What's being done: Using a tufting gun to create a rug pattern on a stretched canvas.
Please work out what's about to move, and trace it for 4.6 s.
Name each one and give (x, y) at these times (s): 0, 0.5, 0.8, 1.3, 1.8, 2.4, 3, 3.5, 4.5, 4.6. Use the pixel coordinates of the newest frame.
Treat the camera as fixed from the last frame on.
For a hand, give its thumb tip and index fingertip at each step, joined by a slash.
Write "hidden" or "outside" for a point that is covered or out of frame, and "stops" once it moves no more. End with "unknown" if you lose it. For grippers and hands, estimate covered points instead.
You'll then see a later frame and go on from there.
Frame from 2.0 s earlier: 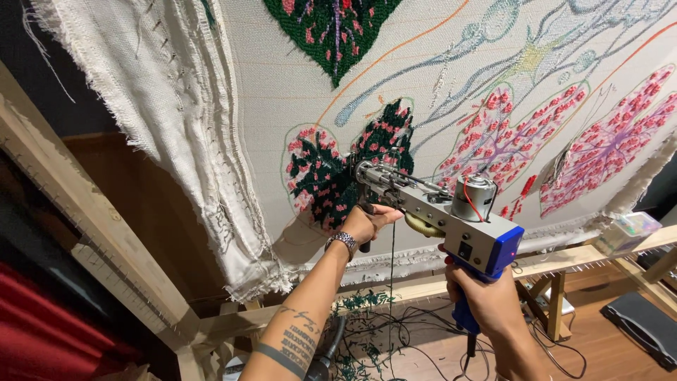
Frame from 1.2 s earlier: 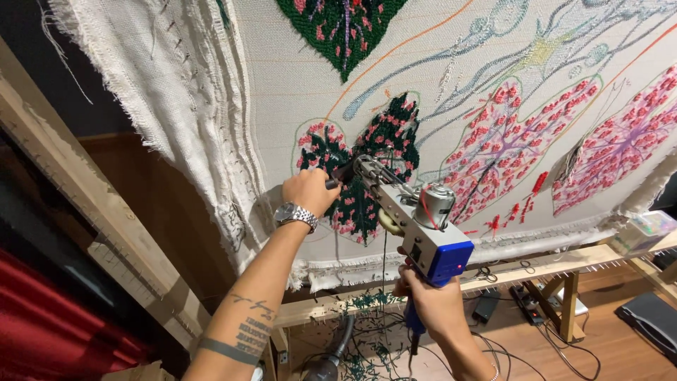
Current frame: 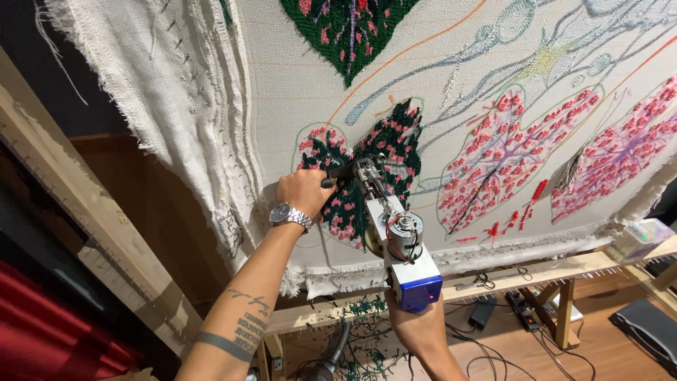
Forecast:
silver and blue tufting gun: (400, 237) (404, 237) (406, 237) (408, 238) (420, 238) (422, 238) (482, 264) (515, 256) (523, 253) (521, 253)
left hand: (337, 184)/(325, 185) (339, 182)/(326, 185) (338, 182)/(324, 186) (338, 184)/(324, 187) (341, 185)/(328, 188) (341, 185)/(324, 188) (410, 233)/(417, 231) (401, 225)/(404, 197) (355, 151)/(351, 143) (357, 157)/(351, 144)
right hand: (388, 292)/(395, 281) (393, 291)/(400, 281) (396, 289)/(402, 278) (400, 292)/(406, 283) (412, 294)/(416, 286) (416, 294)/(421, 285) (479, 326)/(485, 307) (506, 320)/(496, 298) (514, 315)/(503, 284) (512, 316)/(500, 286)

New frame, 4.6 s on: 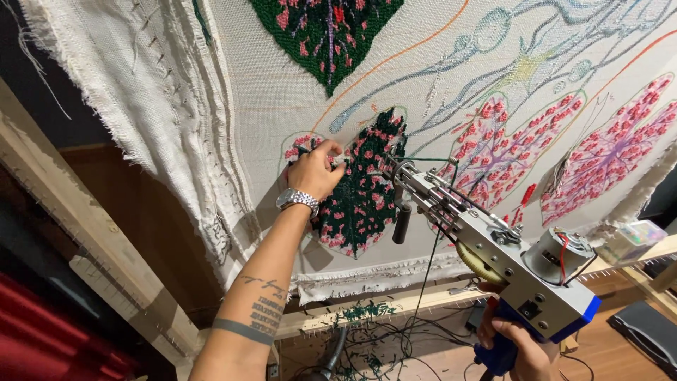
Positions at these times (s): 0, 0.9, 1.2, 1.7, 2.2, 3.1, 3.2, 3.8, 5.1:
silver and blue tufting gun: (506, 259) (497, 249) (496, 241) (500, 239) (493, 234) (446, 223) (441, 222) (415, 232) (421, 231)
left hand: (344, 167)/(337, 154) (393, 243)/(404, 223) (403, 250)/(413, 242) (412, 261)/(408, 262) (405, 233)/(403, 238) (383, 215)/(370, 220) (380, 212)/(365, 217) (361, 198)/(343, 219) (362, 193)/(342, 217)
right hand: (499, 323)/(487, 293) (516, 315)/(489, 295) (524, 303)/(497, 288) (531, 304)/(496, 279) (507, 295)/(491, 271) (448, 273)/(443, 260) (440, 273)/(435, 259) (415, 285)/(412, 273) (421, 285)/(422, 279)

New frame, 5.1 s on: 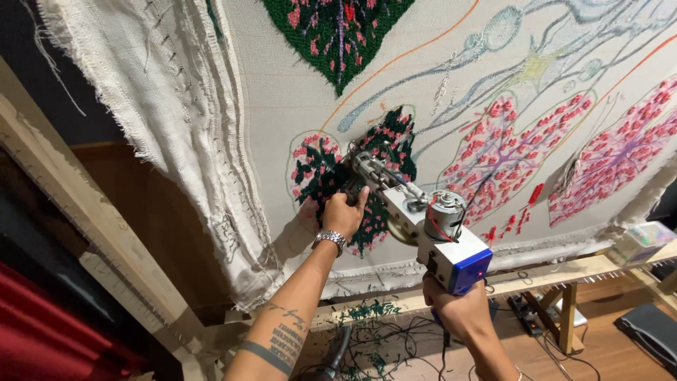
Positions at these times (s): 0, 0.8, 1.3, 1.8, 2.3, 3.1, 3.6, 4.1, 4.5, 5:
silver and blue tufting gun: (427, 229) (483, 237) (497, 233) (488, 231) (476, 225) (444, 215) (443, 217) (439, 214) (443, 211) (447, 209)
left hand: (368, 191)/(348, 215) (407, 224)/(414, 219) (414, 233)/(405, 232) (408, 219)/(412, 225) (407, 220)/(404, 228) (393, 199)/(392, 205) (388, 192)/(387, 197) (375, 207)/(381, 204) (383, 190)/(385, 189) (388, 189)/(389, 192)
right hand: (427, 281)/(428, 275) (484, 290)/(483, 275) (503, 289)/(499, 273) (487, 273)/(491, 269) (474, 270)/(480, 265) (432, 253)/(441, 249) (428, 254)/(434, 259) (425, 256)/(432, 256) (427, 250)/(427, 254) (430, 249)/(435, 251)

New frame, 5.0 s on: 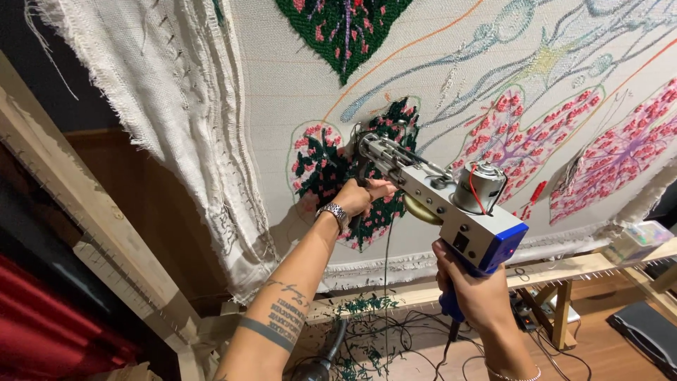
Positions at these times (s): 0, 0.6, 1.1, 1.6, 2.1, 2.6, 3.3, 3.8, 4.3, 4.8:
silver and blue tufting gun: (455, 210) (505, 228) (500, 232) (480, 226) (464, 217) (449, 215) (495, 231) (487, 229) (468, 221) (450, 217)
left hand: (392, 187)/(393, 189) (423, 206)/(430, 207) (425, 220)/(423, 227) (410, 208)/(417, 217) (405, 200)/(410, 207) (395, 191)/(396, 198) (418, 208)/(424, 213) (416, 231)/(412, 232) (413, 213)/(408, 221) (400, 200)/(397, 202)
right hand: (437, 251)/(442, 253) (500, 271)/(496, 252) (497, 274)/(493, 255) (478, 268)/(474, 255) (458, 260)/(459, 247) (434, 254)/(443, 254) (492, 274)/(491, 267) (486, 272)/(478, 262) (463, 260)/(462, 256) (439, 256)/(442, 260)

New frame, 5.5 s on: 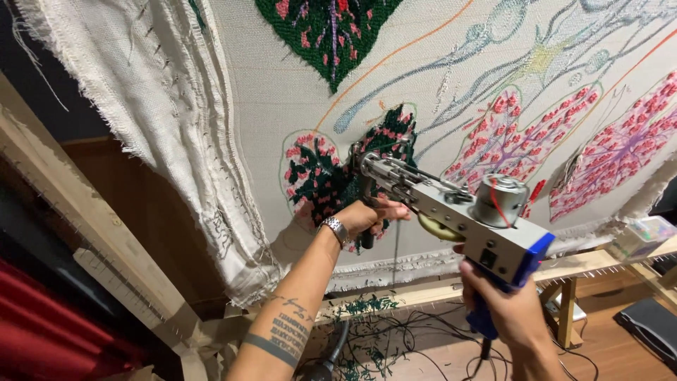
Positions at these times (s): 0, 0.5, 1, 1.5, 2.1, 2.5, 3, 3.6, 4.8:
silver and blue tufting gun: (468, 223) (519, 256) (525, 276) (512, 282) (509, 284) (507, 288) (511, 287) (499, 285) (500, 284)
left hand: (403, 208)/(405, 213) (429, 232)/(432, 232) (341, 170)/(358, 137) (329, 164)/(356, 134) (335, 175)/(356, 136) (349, 185)/(356, 144) (355, 168)/(347, 167) (349, 186)/(344, 188) (341, 165)/(338, 165)
right hand: (465, 269)/(468, 266) (523, 299)/(512, 285) (530, 323)/(517, 306) (517, 326)/(504, 315) (512, 329)/(506, 314) (513, 337)/(495, 318) (514, 338)/(493, 314) (506, 336)/(486, 312) (506, 335)/(485, 313)

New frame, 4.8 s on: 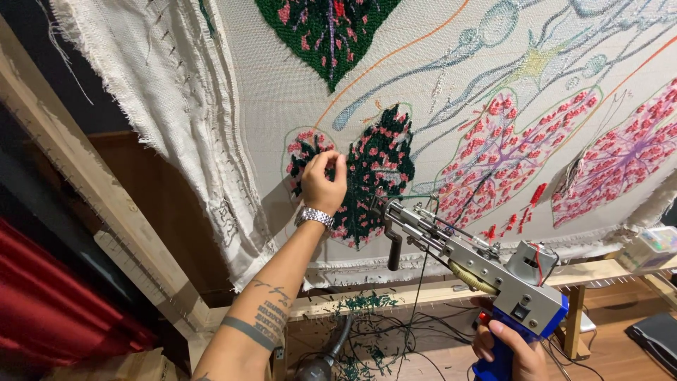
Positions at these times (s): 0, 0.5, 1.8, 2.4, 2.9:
silver and blue tufting gun: (491, 275) (490, 270) (492, 274) (474, 265) (441, 239)
left hand: (341, 156)/(338, 156) (346, 156)/(344, 156) (341, 148)/(348, 139) (340, 178)/(348, 155) (362, 246)/(366, 245)
right hand: (493, 323)/(476, 303) (494, 319)/(477, 302) (496, 322)/(482, 309) (489, 304)/(476, 300) (462, 270)/(446, 271)

